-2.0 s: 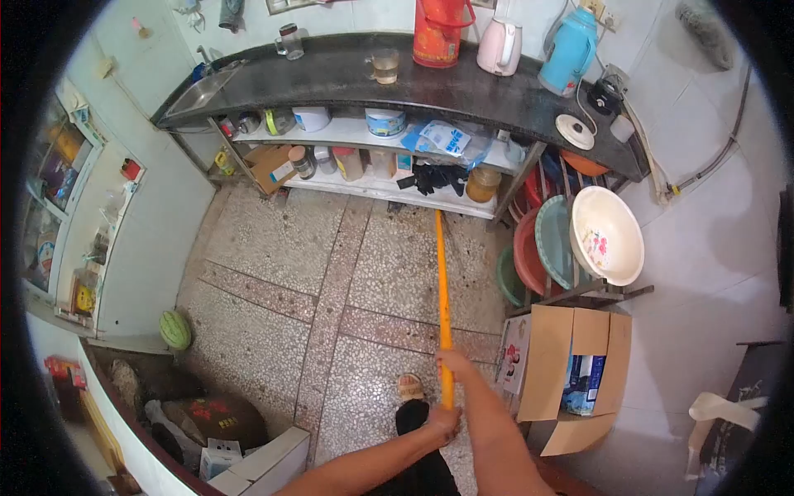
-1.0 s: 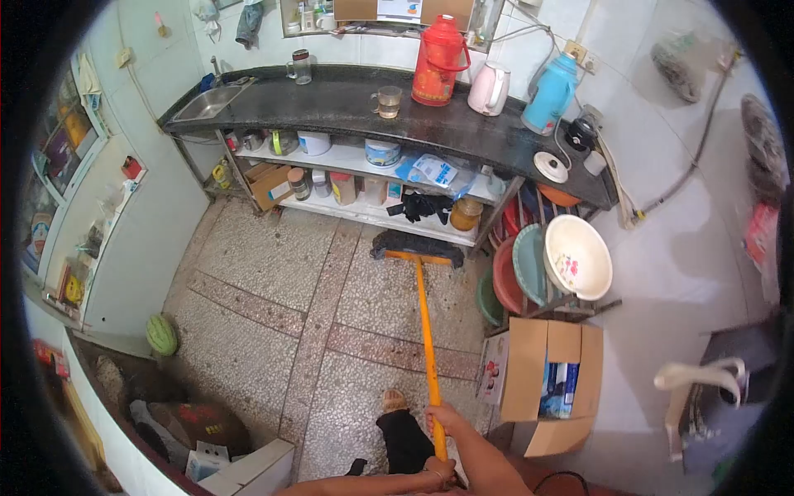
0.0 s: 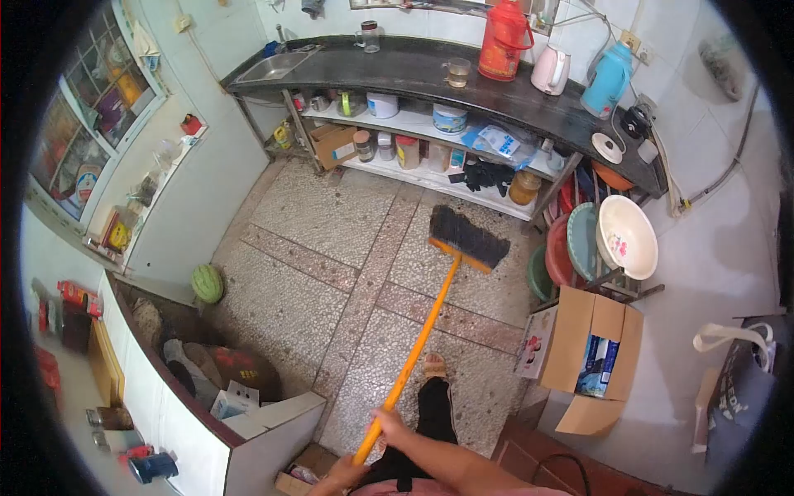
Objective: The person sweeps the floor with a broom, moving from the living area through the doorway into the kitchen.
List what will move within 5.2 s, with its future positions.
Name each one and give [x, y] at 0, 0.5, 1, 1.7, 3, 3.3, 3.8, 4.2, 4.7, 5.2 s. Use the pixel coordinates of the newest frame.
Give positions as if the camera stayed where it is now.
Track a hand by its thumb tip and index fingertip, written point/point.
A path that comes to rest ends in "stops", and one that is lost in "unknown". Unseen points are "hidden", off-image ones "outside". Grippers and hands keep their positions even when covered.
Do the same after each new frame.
broom with orange handle and dark bristles: [426, 330] [419, 317] [457, 230] [347, 374] [355, 273] [330, 326] [353, 225] [363, 215] [334, 332] [359, 244]
left hand: [368, 467]/[362, 465] [376, 452]/[368, 452] [453, 316]/[448, 320] outside [345, 406]/[343, 411] [293, 469]/[299, 475] [349, 333]/[347, 338] [362, 319]/[360, 326] [291, 471]/[303, 477] [331, 363]/[327, 367]
right hand: [372, 411]/[375, 412] [377, 400]/[377, 404] [440, 282]/[441, 285] [325, 453]/[326, 455] [342, 359]/[344, 359] [313, 424]/[315, 425] [345, 295]/[347, 297] [356, 281]/[359, 284] [308, 430]/[310, 431] [339, 327]/[339, 332]

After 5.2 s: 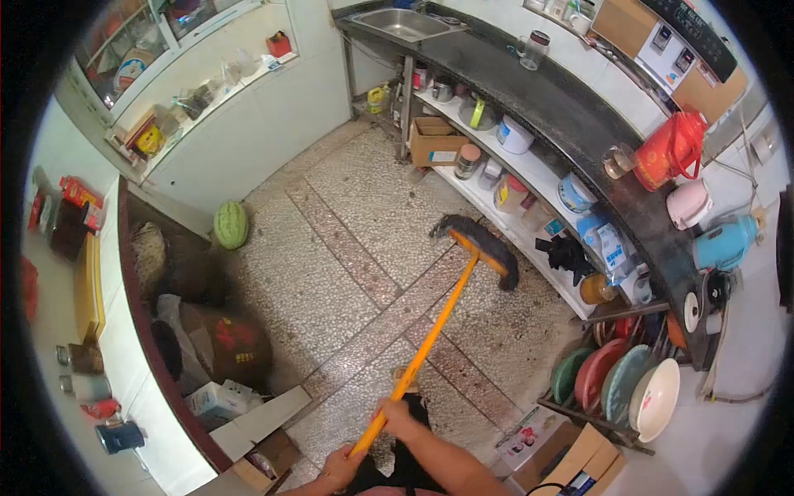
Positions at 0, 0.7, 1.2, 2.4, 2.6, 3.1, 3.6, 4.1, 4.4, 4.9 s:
broom with orange handle and dark bristles: [440, 322] [425, 350] [352, 402] [378, 335] [360, 356] [412, 235] [404, 302] [344, 405] [374, 325] [415, 239]
left hand: [366, 455]/[356, 449] [346, 483]/[339, 467] outside [334, 483]/[330, 468] outside/[312, 488] [388, 337]/[387, 339] [372, 440]/[368, 434] outside [321, 474]/[321, 464] [384, 343]/[385, 352]
right hand: [379, 400]/[377, 406] [363, 417]/[366, 417] [307, 481]/[310, 482] [342, 423]/[345, 427] [321, 439]/[325, 444] [390, 283]/[393, 288] [376, 379]/[379, 380] [309, 482]/[311, 483] [339, 422]/[341, 424] [389, 298]/[393, 300]

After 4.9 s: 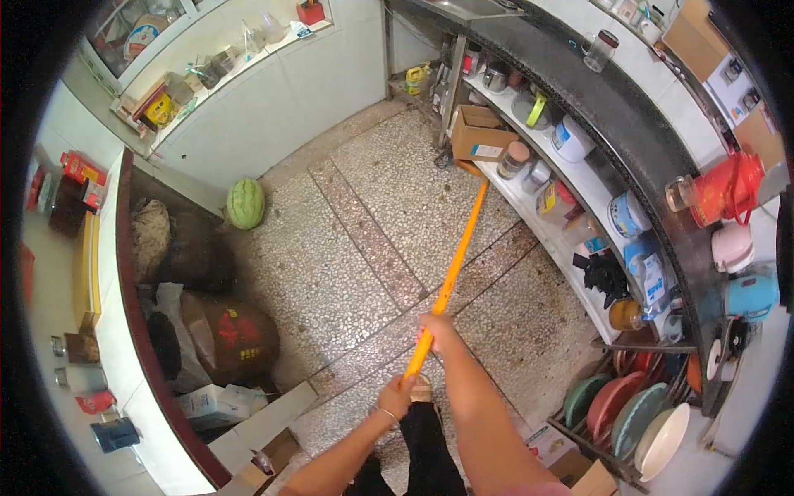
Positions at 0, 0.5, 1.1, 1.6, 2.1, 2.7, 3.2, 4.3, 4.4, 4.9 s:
broom with orange handle and dark bristles: [459, 254] [393, 395] [412, 345] [466, 266] [378, 419] [417, 353] [464, 281] [367, 458] [377, 450] [323, 428]
left hand: [412, 378]/[411, 384] outside [346, 489]/[343, 472] [429, 398]/[420, 381] outside outside/[341, 494] [428, 431]/[412, 412] outside outside outside
right hand: [421, 319]/[424, 321] [338, 464]/[341, 467] [365, 409]/[367, 413] [430, 330]/[433, 330] [326, 480]/[330, 479] [361, 440]/[362, 441] [431, 345]/[434, 345] [376, 486]/[379, 483] [379, 490]/[379, 487] [341, 445]/[349, 454]

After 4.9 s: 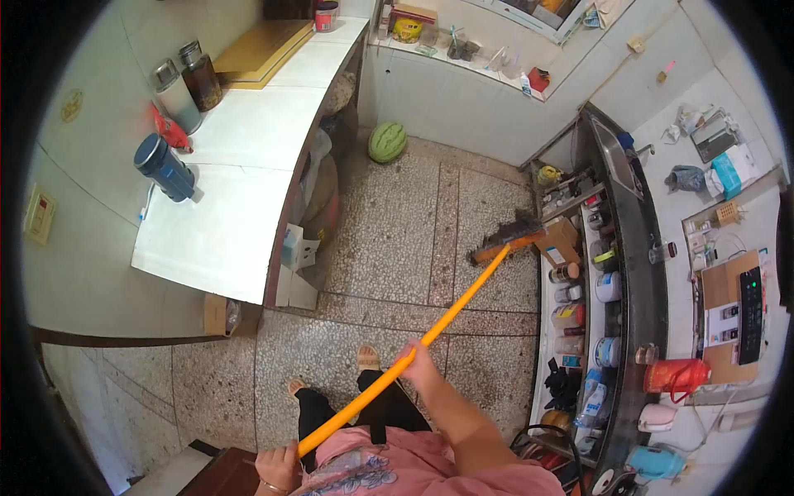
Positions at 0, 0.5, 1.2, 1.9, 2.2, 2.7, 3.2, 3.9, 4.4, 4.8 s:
broom with orange handle and dark bristles: [454, 310] [410, 335] [378, 351] [502, 237] [509, 243] [400, 330] [426, 303] [533, 190] [518, 238] [535, 245]
left hand: [304, 460]/[291, 442] [332, 438]/[336, 423] [281, 449]/[271, 446] [466, 294]/[455, 299] [476, 314]/[465, 316] [304, 427]/[297, 417] [362, 397]/[360, 388] [528, 246]/[523, 246] [486, 334]/[476, 334] [535, 340]/[533, 342]
right hand: [411, 339]/[412, 348] [397, 341]/[395, 345] [308, 399]/[310, 400] [469, 265]/[469, 266] [478, 274]/[478, 277] [314, 399]/[316, 403] [349, 383]/[351, 385] [513, 222]/[514, 223] [492, 280]/[492, 282] [510, 301]/[510, 302]

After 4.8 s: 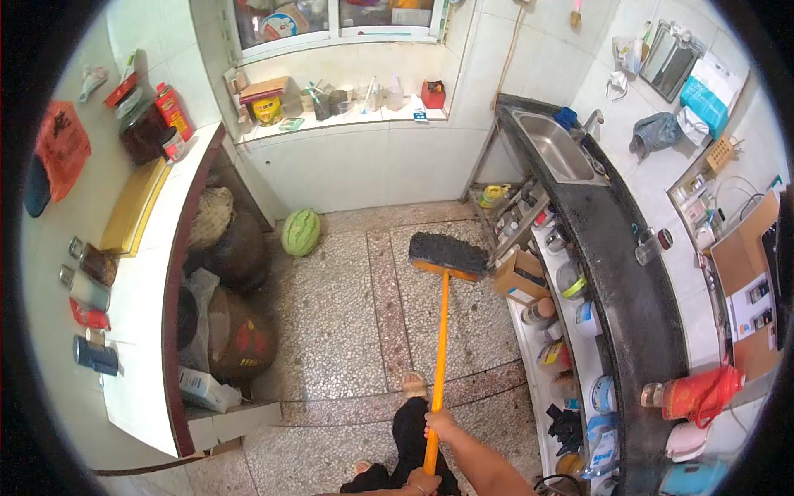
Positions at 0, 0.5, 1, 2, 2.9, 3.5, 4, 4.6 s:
broom with orange handle and dark bristles: [443, 341] [486, 252] [461, 281] [482, 241] [444, 319] [475, 229] [446, 289] [416, 350]
left hand: [444, 472]/[441, 475] [522, 358]/[517, 359] [449, 407]/[445, 405] [505, 335]/[501, 337] [437, 460]/[425, 460] [502, 316]/[500, 318] [441, 418]/[433, 417] outside
right hand: [426, 415]/[430, 413] [491, 309]/[491, 309] [432, 349]/[435, 349] [477, 296]/[479, 296] [425, 397]/[429, 397] [470, 281]/[471, 282] [422, 359]/[424, 360] [383, 439]/[386, 438]

